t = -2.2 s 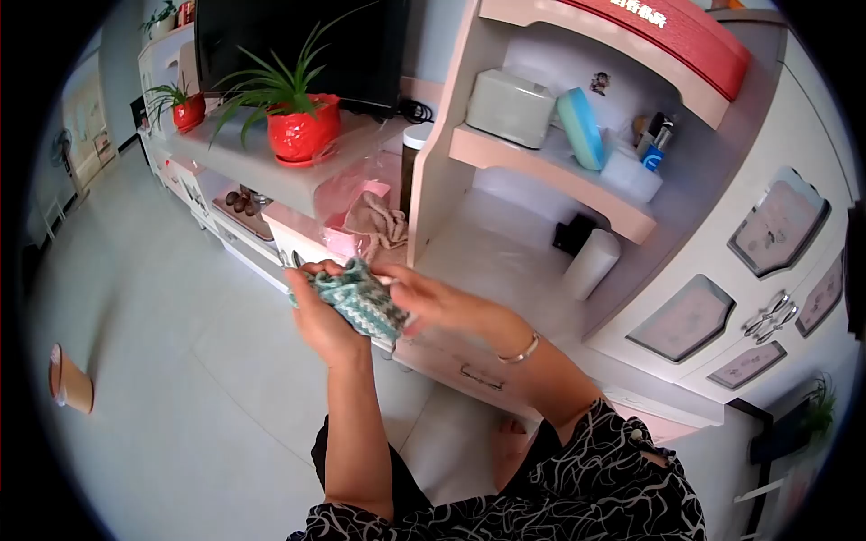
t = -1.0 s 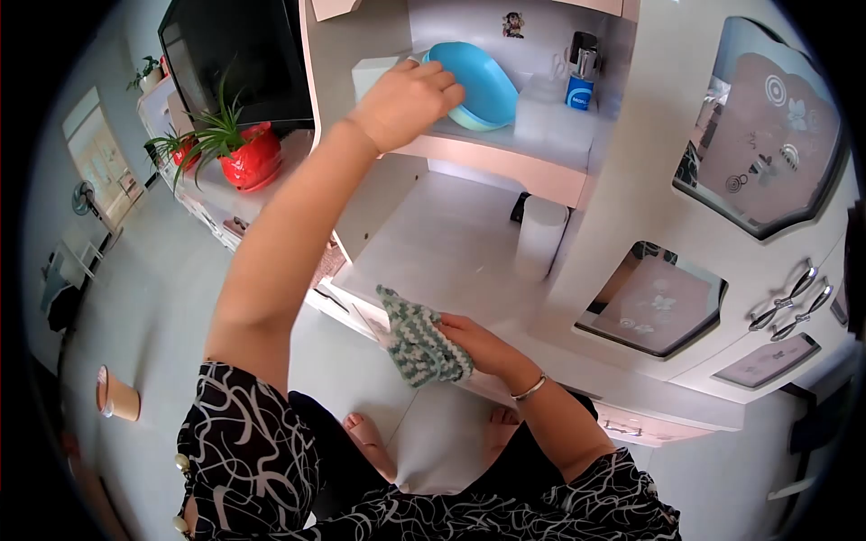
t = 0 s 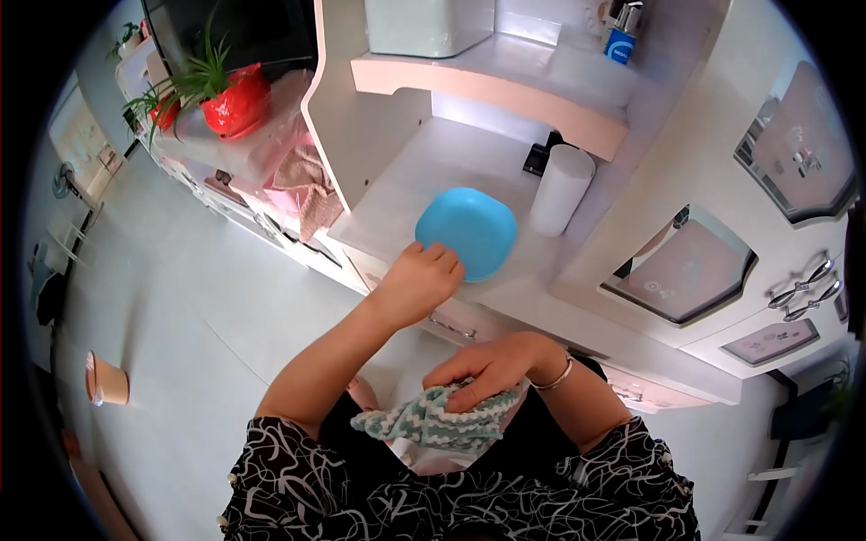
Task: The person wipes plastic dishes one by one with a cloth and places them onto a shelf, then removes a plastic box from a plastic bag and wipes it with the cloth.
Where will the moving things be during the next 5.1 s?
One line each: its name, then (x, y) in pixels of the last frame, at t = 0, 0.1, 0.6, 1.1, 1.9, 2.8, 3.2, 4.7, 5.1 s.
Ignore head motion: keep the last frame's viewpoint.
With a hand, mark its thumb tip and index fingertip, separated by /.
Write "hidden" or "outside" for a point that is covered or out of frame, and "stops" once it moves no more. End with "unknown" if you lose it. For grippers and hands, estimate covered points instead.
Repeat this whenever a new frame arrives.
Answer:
green and white striped cloth: (436, 421) (432, 427) (473, 419) (468, 292) (443, 283) (390, 286) (374, 273) (393, 296) (398, 337)
blue plastic dish: (467, 233) (466, 235) (471, 229) (429, 300) (392, 319) (391, 332) (377, 331) (401, 338) (377, 325)
left hand: (437, 281)/(441, 275) (437, 285)/(442, 282) (448, 267)/(445, 266) (413, 305)/(418, 305) (322, 285)/(373, 279) (323, 300)/(371, 294) (317, 302)/(362, 299) (366, 312)/(378, 292) (329, 305)/(336, 287)
right hand: (450, 410)/(455, 406) (442, 419)/(450, 415) (477, 400)/(447, 395) (484, 327)/(499, 298) (435, 264)/(431, 252) (384, 293)/(383, 260) (375, 311)/(365, 271) (380, 297)/(395, 270) (411, 362)/(388, 342)

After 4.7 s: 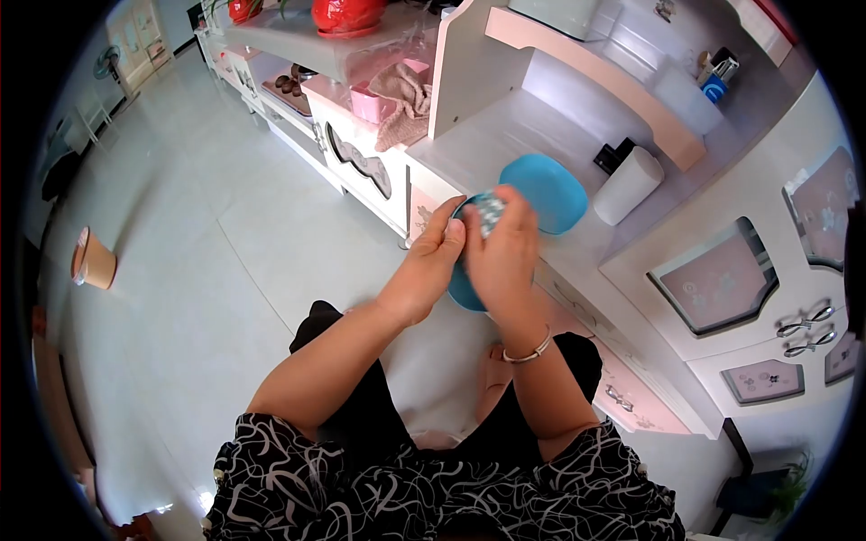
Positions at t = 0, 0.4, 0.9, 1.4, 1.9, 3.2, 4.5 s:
green and white striped cloth: (487, 214) (481, 254) (485, 229) (500, 240) (483, 234) (513, 224) (609, 243)
blue plastic dish: (467, 264) (453, 241) (458, 277) (454, 264) (432, 228) (433, 164) (470, 157)
left hand: (454, 221)/(461, 211) (419, 202)/(429, 189) (439, 228)/(453, 213) (423, 229)/(433, 209) (391, 194)/(395, 189) (405, 162)/(398, 149) (540, 200)/(519, 196)
right hand: (474, 210)/(498, 190) (485, 283)/(470, 256) (490, 248)/(506, 217) (490, 256)/(501, 228) (464, 251)/(471, 228) (530, 249)/(543, 224) (630, 238)/(624, 224)

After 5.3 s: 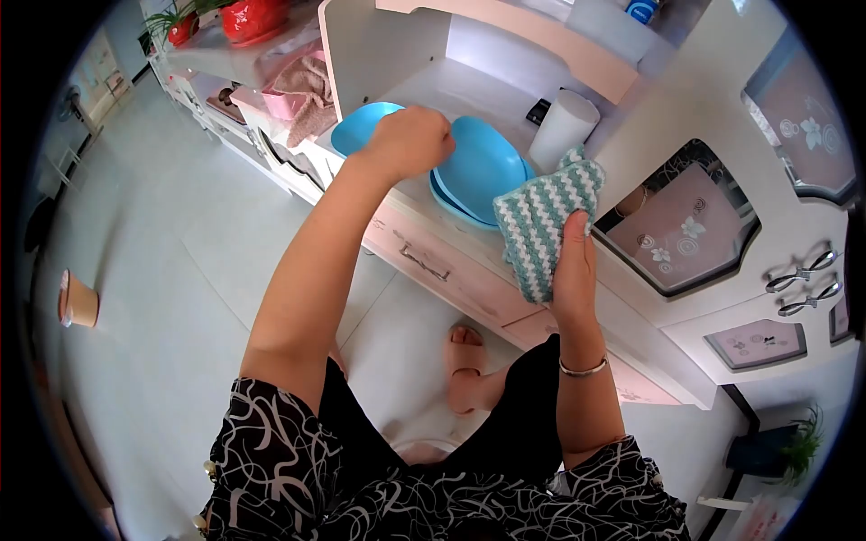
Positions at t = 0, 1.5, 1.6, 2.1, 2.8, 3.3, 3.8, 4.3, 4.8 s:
green and white striped cloth: (541, 223) (377, 381) (379, 384) (404, 407) (408, 435) (450, 469) (463, 508) (472, 475) (467, 459)
blue plastic dish: (479, 165) (339, 452) (338, 448) (339, 460) (424, 490) (424, 473) (441, 496) (442, 508) (424, 514)
left hand: (441, 143)/(430, 147) (325, 398)/(335, 383) (326, 395)/(334, 379) (328, 438)/(328, 406) (375, 439)/(409, 426) (355, 443)/(384, 425) (418, 464)/(421, 437) (447, 471)/(473, 458) (356, 483)/(378, 473)
right hand: (579, 210)/(542, 205) (378, 375)/(369, 352) (371, 379)/(366, 352) (397, 397)/(390, 374) (426, 439)/(416, 433) (475, 468)/(461, 464) (474, 512)/(452, 484) (470, 461)/(459, 462) (477, 454)/(464, 412)

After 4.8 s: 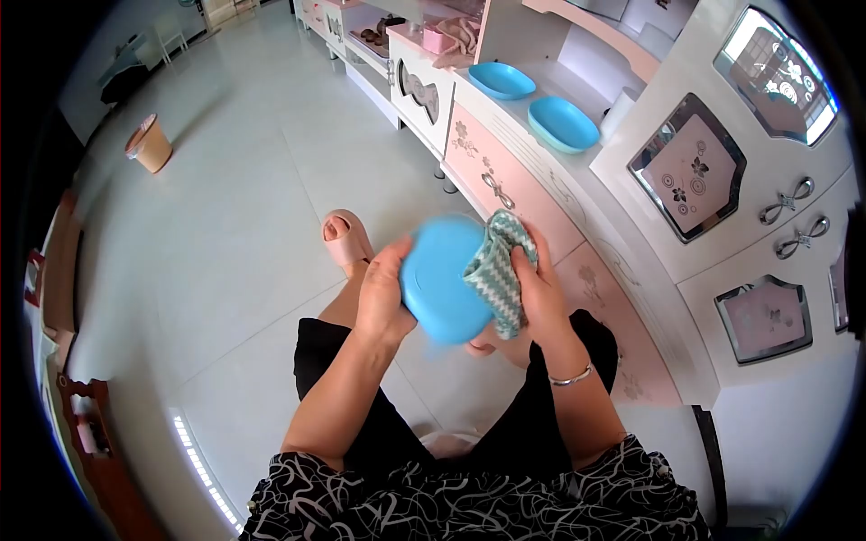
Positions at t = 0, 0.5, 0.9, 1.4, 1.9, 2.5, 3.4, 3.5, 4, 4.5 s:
green and white striped cloth: (499, 270) (491, 307) (525, 317) (511, 302) (483, 293) (473, 241) (488, 182) (482, 175) (498, 156) (503, 150)
blue plastic dish: (449, 279) (472, 279) (463, 281) (446, 314) (508, 320) (458, 312) (450, 175) (447, 182) (468, 119) (504, 71)
left hand: (403, 236)/(423, 241) (471, 311)/(463, 316) (481, 352)/(471, 343) (419, 279)/(433, 276) (476, 297)/(474, 278) (431, 269)/(438, 253) (429, 140)/(431, 145) (436, 159)/(430, 165) (444, 109)/(433, 105) (472, 61)/(470, 60)
right hand: (515, 248)/(512, 228) (487, 295)/(461, 289) (531, 289)/(503, 278) (501, 298)/(505, 282) (482, 308)/(489, 284) (491, 267)/(491, 236) (492, 177)/(501, 163) (486, 176)/(497, 160) (501, 146)/(498, 141) (505, 134)/(496, 139)

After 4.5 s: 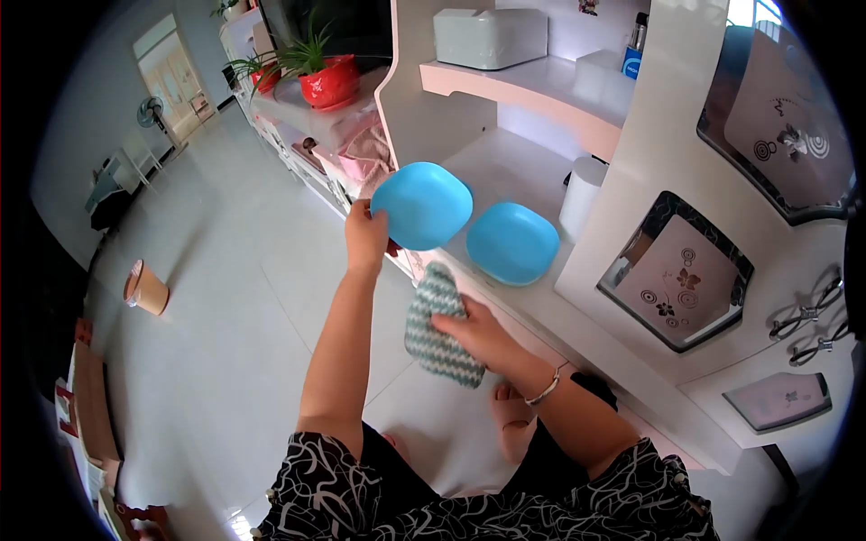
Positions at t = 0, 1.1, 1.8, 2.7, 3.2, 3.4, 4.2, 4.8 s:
green and white striped cloth: (438, 329) (453, 383) (447, 388) (424, 313) (408, 371) (412, 378) (428, 358) (411, 364)
blue plastic dish: (513, 242) (510, 243) (481, 228) (374, 369) (393, 353) (401, 358) (399, 368) (399, 387)
left hand: (381, 211)/(380, 205) (476, 232)/(463, 226) (436, 227)/(430, 228) (342, 356)/(351, 350) (366, 359)/(381, 347) (381, 366)/(393, 351) (363, 358)/(373, 345) (381, 364)/(386, 361)
right hand: (433, 315)/(431, 311) (428, 374)/(429, 364) (425, 369)/(428, 375) (442, 294)/(443, 297) (416, 361)/(430, 352) (404, 371)/(414, 354) (423, 346)/(432, 319) (415, 362)/(401, 336)

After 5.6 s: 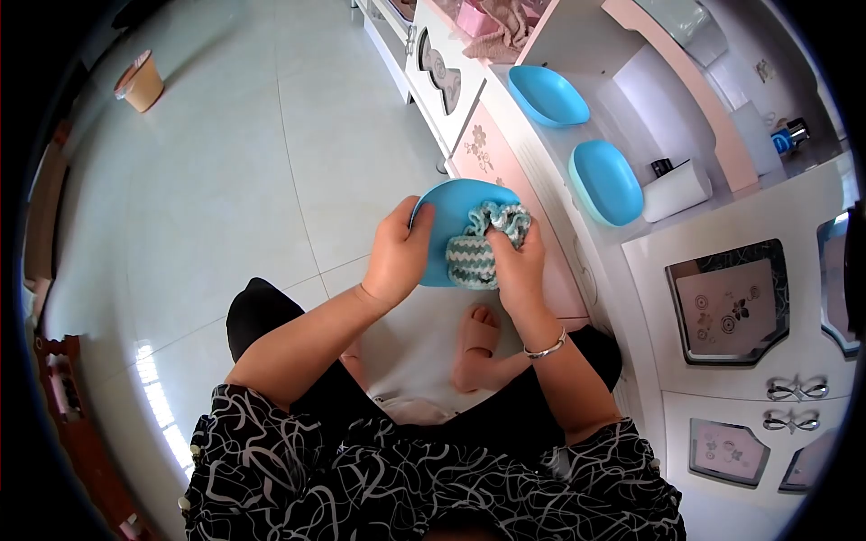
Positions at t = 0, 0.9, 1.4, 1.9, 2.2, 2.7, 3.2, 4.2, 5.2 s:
green and white striped cloth: (482, 248) (467, 239) (484, 250) (486, 322) (542, 248) (517, 299) (520, 242) (512, 241) (512, 281)
blue plastic dish: (457, 230) (500, 242) (461, 258) (459, 249) (462, 251) (448, 337) (473, 276) (478, 246) (566, 93)
left hand: (429, 207)/(428, 221) (455, 207)/(475, 210) (448, 208)/(463, 219) (430, 202)/(439, 213) (451, 239)/(458, 246) (501, 314)/(511, 315) (481, 253)/(473, 252) (469, 238)/(485, 261) (525, 87)/(536, 90)
right hand: (492, 230)/(505, 215) (460, 238)/(479, 207) (493, 250)/(502, 216) (490, 310)/(484, 298) (548, 263)/(558, 234) (530, 287)/(529, 265) (536, 211)/(525, 221) (486, 253)/(512, 238) (518, 249)/(521, 253)

